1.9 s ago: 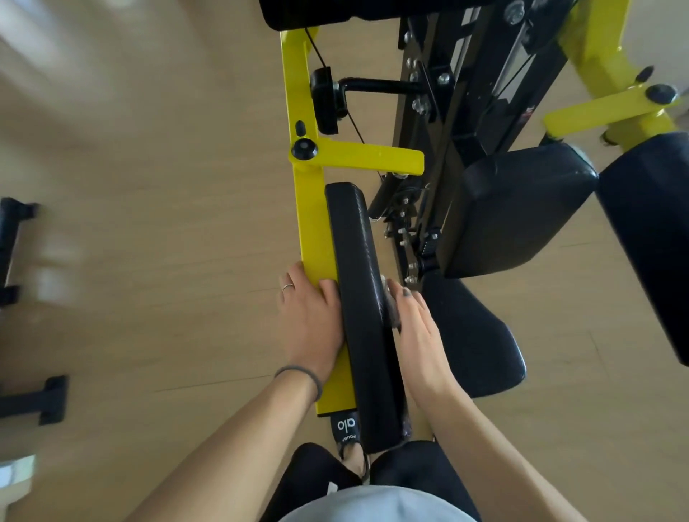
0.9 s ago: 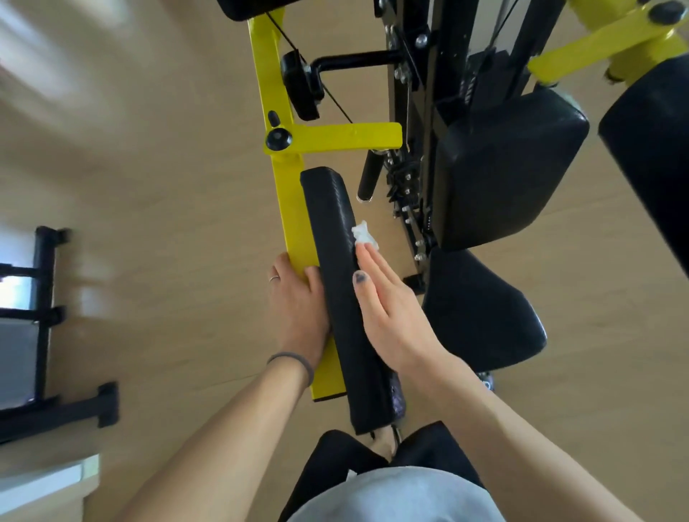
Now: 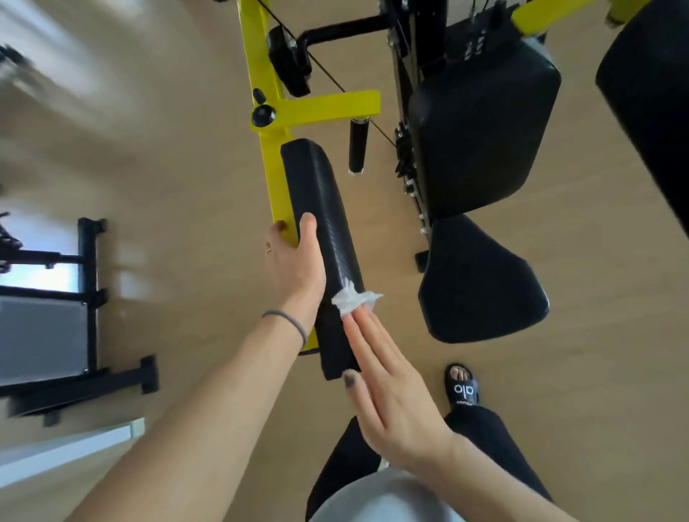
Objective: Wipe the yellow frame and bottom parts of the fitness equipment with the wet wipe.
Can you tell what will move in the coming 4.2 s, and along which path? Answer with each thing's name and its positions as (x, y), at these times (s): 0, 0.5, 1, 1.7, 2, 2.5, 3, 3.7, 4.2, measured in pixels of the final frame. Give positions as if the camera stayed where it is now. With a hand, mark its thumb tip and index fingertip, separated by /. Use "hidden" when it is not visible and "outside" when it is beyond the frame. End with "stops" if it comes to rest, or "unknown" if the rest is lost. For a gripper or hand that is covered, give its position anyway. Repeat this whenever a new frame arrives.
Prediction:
white wet wipe: (353, 299) (322, 278) (346, 218) (325, 147) (334, 164) (357, 244) (378, 309) (373, 310) (325, 231)
left hand: (305, 214)/(291, 222) (289, 214)/(291, 231) (296, 218)/(292, 216) (300, 217)/(286, 212) (300, 217)/(288, 211) (299, 217)/(288, 211) (300, 216)/(289, 213) (302, 217)/(289, 215) (301, 222)/(296, 217)
right hand: (344, 366)/(347, 313) (328, 336)/(324, 289) (344, 248)/(343, 229) (329, 147)/(320, 169) (334, 192)/(334, 171) (360, 221)/(339, 243) (378, 321)/(367, 314) (385, 292)/(367, 310) (317, 276)/(316, 239)

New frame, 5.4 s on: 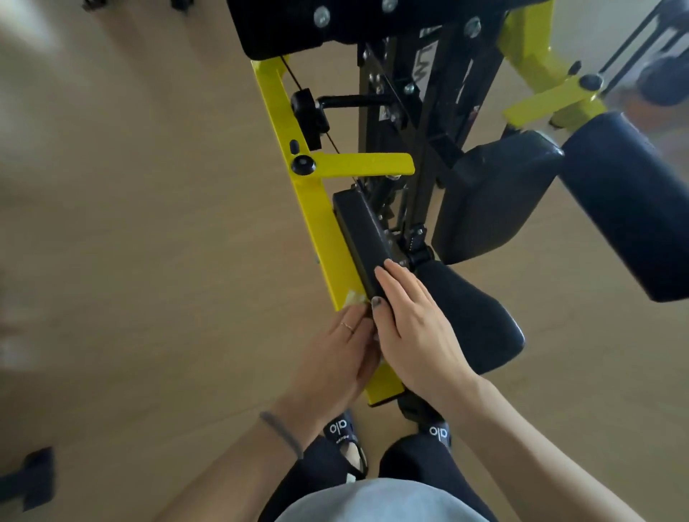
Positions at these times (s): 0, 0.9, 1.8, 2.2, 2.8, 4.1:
white wet wipe: (354, 300) (346, 263) (329, 206) (318, 192) (349, 157) (398, 153)
left hand: (386, 344)/(384, 310) (360, 289)/(358, 288) (324, 215)/(325, 221) (316, 198)/(308, 196) (350, 154)/(344, 147) (397, 150)/(396, 155)
right hand: (380, 295)/(379, 262) (373, 271)/(373, 244) (350, 179)/(357, 177) (353, 176)/(365, 173) (392, 166)/(378, 183) (421, 138)/(397, 148)

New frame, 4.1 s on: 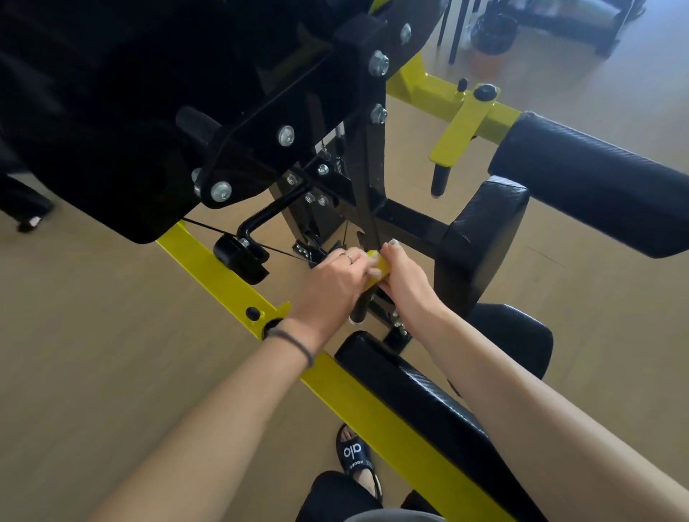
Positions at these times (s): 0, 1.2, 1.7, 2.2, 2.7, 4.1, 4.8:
white wet wipe: (372, 266) (372, 301) (386, 298) (386, 296) (370, 294) (353, 299) (390, 291)
left hand: (372, 267)/(368, 266) (371, 295)/(367, 302) (383, 289)/(381, 296) (366, 307)/(365, 318) (358, 295)/(359, 298) (323, 256)/(320, 278) (384, 261)/(366, 256)
right hand: (387, 240)/(365, 258) (421, 265)/(404, 272) (404, 284)/(391, 287) (404, 289)/(396, 289) (358, 315)/(364, 276) (331, 298)/(336, 298) (387, 317)/(381, 284)

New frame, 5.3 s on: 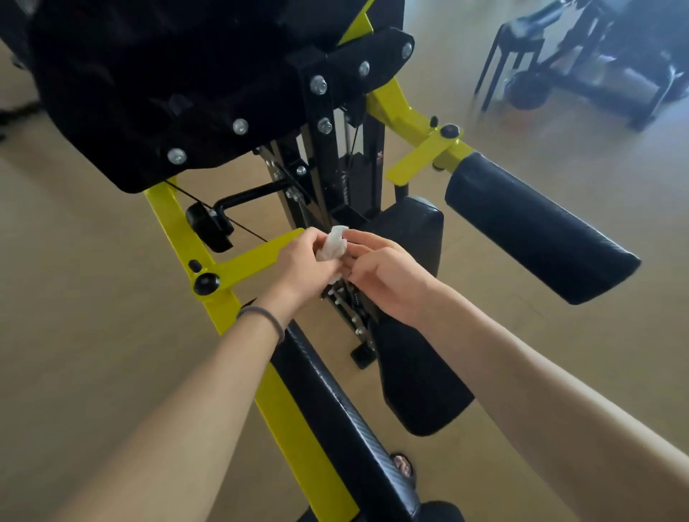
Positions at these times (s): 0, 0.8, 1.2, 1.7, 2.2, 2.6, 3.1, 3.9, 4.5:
white wet wipe: (334, 244) (355, 206) (370, 221) (364, 215) (347, 208) (341, 160) (334, 170) (328, 132) (330, 101)
left hand: (341, 254)/(334, 247) (355, 209)/(349, 203) (365, 224)/(368, 221) (361, 220)/(365, 216) (342, 215)/(343, 219) (330, 161)/(328, 162) (330, 171)/(318, 181) (318, 138)/(307, 144) (322, 107)/(319, 118)
right hand: (352, 282)/(334, 242) (410, 183)/(400, 206) (385, 176)/(379, 183) (382, 176)/(384, 196) (380, 173)/(386, 197) (367, 161)/(348, 157) (355, 175)/(337, 166) (359, 163)/(332, 133) (353, 131)/(334, 91)

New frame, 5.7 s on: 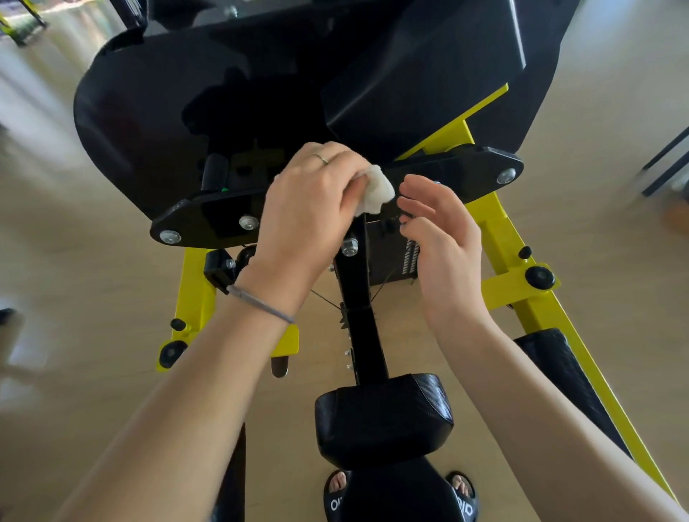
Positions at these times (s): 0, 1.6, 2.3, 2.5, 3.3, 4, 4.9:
white wet wipe: (374, 189) (400, 165) (470, 192) (447, 214) (304, 222) (275, 230) (212, 251)
right hand: (408, 230)/(405, 180) (409, 205)/(383, 186) (461, 229)/(460, 194) (452, 232)/(441, 204) (330, 257)/(306, 236) (319, 209)/(320, 166) (316, 211)/(319, 166)

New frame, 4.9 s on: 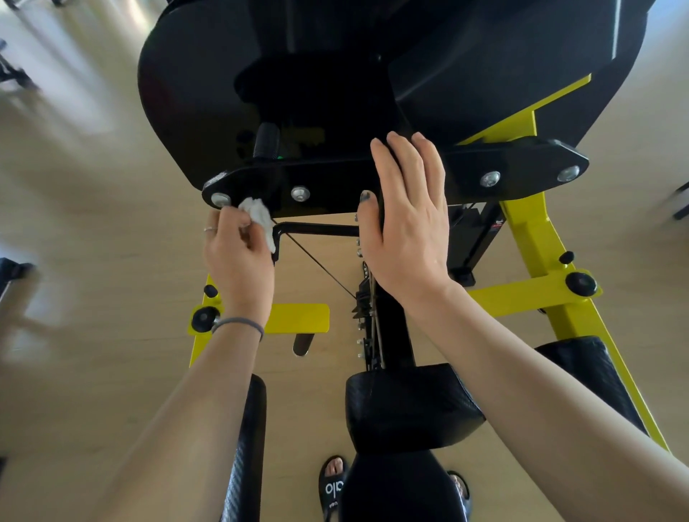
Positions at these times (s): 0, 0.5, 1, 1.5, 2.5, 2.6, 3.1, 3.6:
white wet wipe: (257, 220) (361, 239) (504, 325) outside outside outside outside outside
left hand: (246, 226)/(249, 234) (355, 242)/(352, 237) (531, 353)/(520, 321) outside outside outside outside outside
right hand: (377, 187)/(385, 142) (394, 231)/(387, 197) (522, 301)/(509, 302) outside outside outside outside outside

